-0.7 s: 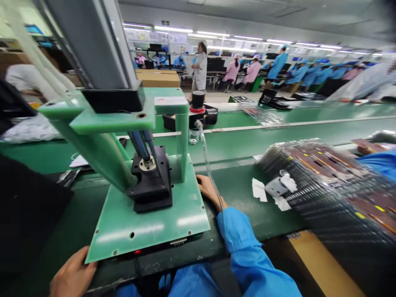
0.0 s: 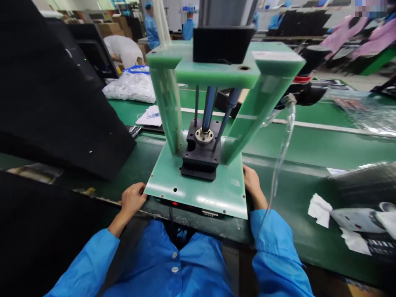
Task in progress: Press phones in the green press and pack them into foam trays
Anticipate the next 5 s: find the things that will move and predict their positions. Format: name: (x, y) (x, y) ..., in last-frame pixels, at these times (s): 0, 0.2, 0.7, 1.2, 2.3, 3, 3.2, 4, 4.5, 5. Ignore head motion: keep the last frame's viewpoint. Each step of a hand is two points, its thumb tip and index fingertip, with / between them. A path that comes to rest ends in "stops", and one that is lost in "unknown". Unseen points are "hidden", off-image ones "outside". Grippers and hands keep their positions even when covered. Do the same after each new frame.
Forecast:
black smartphone with protective film: hidden hidden hidden hidden (201, 168) (188, 187) (178, 211) (193, 196) (196, 192) (198, 189)
left hand: (144, 190)/(144, 192) (145, 191)/(145, 192) (142, 185)/(142, 190) (160, 204)/(163, 199) (202, 181)/(196, 164) (182, 199)/(188, 185) (178, 234)/(182, 211) (170, 189)/(179, 177) (168, 188)/(172, 197) (169, 204)/(181, 201)

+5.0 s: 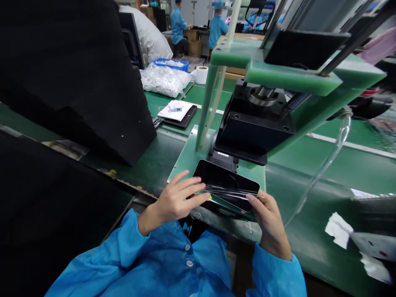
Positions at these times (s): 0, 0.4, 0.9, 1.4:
left hand: (198, 195)/(212, 194) (202, 178)/(211, 169) (205, 177)/(209, 169) (205, 169)/(201, 173)
right hand: (246, 196)/(242, 201) (250, 198)/(244, 202) (253, 198)/(248, 201) (254, 199)/(246, 201)

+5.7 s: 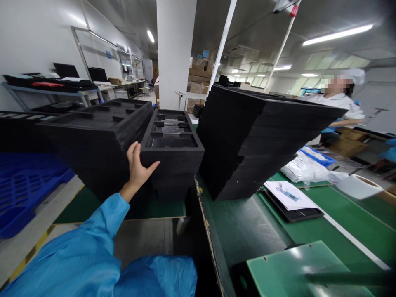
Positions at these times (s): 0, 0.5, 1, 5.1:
left hand: (159, 162)/(141, 145) (157, 170)/(148, 158) (156, 172)/(146, 159) (233, 251)/(221, 248)

